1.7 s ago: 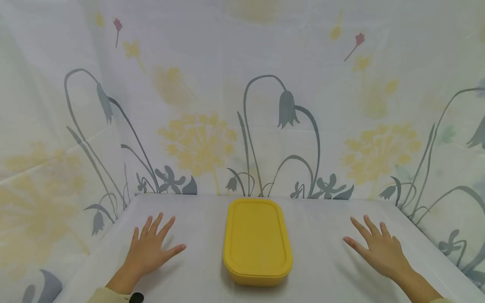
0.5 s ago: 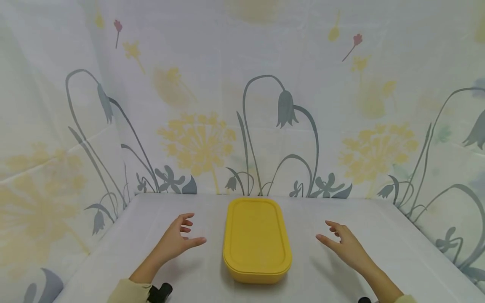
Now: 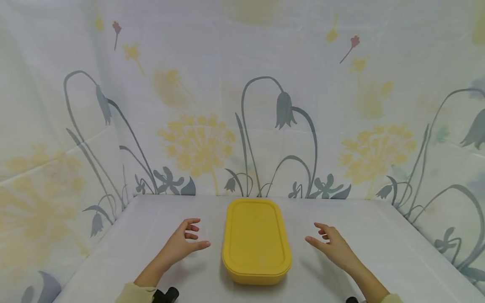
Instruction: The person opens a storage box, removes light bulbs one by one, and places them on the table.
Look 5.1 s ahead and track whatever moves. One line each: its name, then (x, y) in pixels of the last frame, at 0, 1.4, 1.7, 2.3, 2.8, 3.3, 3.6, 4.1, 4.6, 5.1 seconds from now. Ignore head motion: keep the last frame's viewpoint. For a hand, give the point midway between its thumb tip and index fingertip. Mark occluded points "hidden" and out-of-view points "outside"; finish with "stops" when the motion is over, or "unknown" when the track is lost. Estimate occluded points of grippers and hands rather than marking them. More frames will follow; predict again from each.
yellow plastic lid: (255, 235) (255, 235) (255, 236) (256, 235) (256, 235) (255, 231) (254, 227) (249, 221) (242, 219) (232, 216)
left hand: (208, 230) (227, 236) (230, 236) (230, 236) (230, 236) (229, 231) (228, 228) (222, 223) (216, 220) (206, 217)
right hand: (312, 230) (286, 235) (284, 235) (283, 234) (284, 234) (283, 229) (284, 225) (280, 219) (274, 217) (265, 217)

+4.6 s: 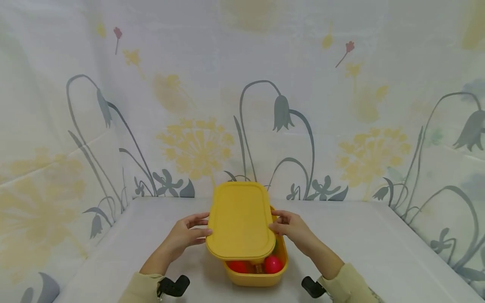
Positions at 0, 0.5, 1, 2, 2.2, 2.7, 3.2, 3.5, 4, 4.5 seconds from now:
yellow plastic lid: (240, 220) (231, 217) (218, 216) (184, 222) (179, 221) (165, 228) (161, 239) (162, 244) (162, 249) (166, 250)
left hand: (214, 221) (204, 218) (191, 219) (156, 224) (150, 223) (137, 229) (137, 238) (139, 245) (137, 250) (140, 249)
right hand: (272, 217) (263, 217) (250, 218) (217, 227) (212, 228) (197, 237) (191, 248) (190, 253) (192, 259) (192, 255)

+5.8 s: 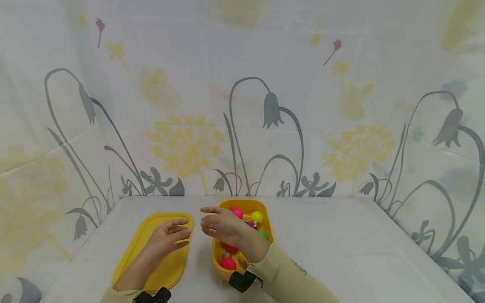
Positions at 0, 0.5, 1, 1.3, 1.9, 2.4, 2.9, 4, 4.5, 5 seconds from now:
red light bulb: (230, 247) (230, 247) (230, 247) (230, 247) (230, 247) (230, 247) (229, 244) (229, 229) (238, 226) (254, 222)
left hand: (192, 224) (213, 233) (219, 237) stops
right hand: (203, 214) (212, 211) (222, 209) (224, 213) (228, 227) (233, 237) (232, 243) (232, 229) (241, 225) (255, 221)

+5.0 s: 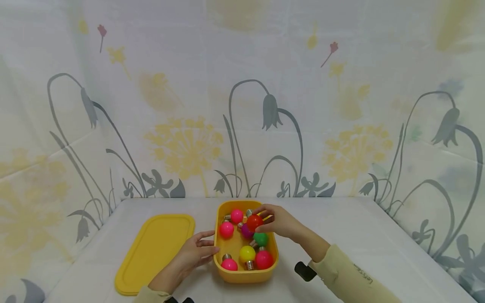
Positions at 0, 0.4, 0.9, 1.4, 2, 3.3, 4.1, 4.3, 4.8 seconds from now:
red light bulb: (254, 222) (266, 221) (279, 218) (282, 222) (283, 226) (275, 225) stops
right hand: (255, 222) (268, 219) (280, 217) (285, 221) (285, 227) (291, 215) (277, 209) (274, 208) (266, 207)

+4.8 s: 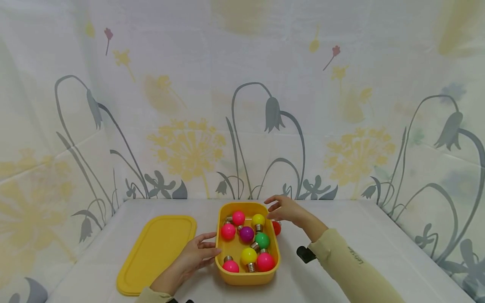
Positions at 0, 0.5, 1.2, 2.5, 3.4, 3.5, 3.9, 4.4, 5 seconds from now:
pink light bulb: (228, 231) (228, 231) (228, 231) (226, 234) (230, 223) (233, 222) (248, 214) (264, 211) (281, 217)
right hand: (267, 209) (254, 208) (234, 212) (228, 235) (229, 228) (232, 226) (247, 217) (265, 213) (282, 217)

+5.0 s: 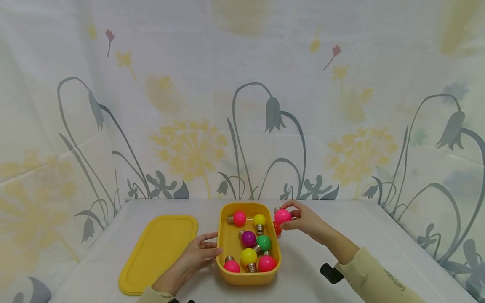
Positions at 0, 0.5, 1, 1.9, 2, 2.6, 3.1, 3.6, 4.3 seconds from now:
pink light bulb: (282, 217) (290, 219) (287, 227) (288, 232) stops
right hand: (282, 217) (291, 219) (290, 227) (290, 231) (292, 230) (295, 222) (289, 219) (281, 215) (270, 211)

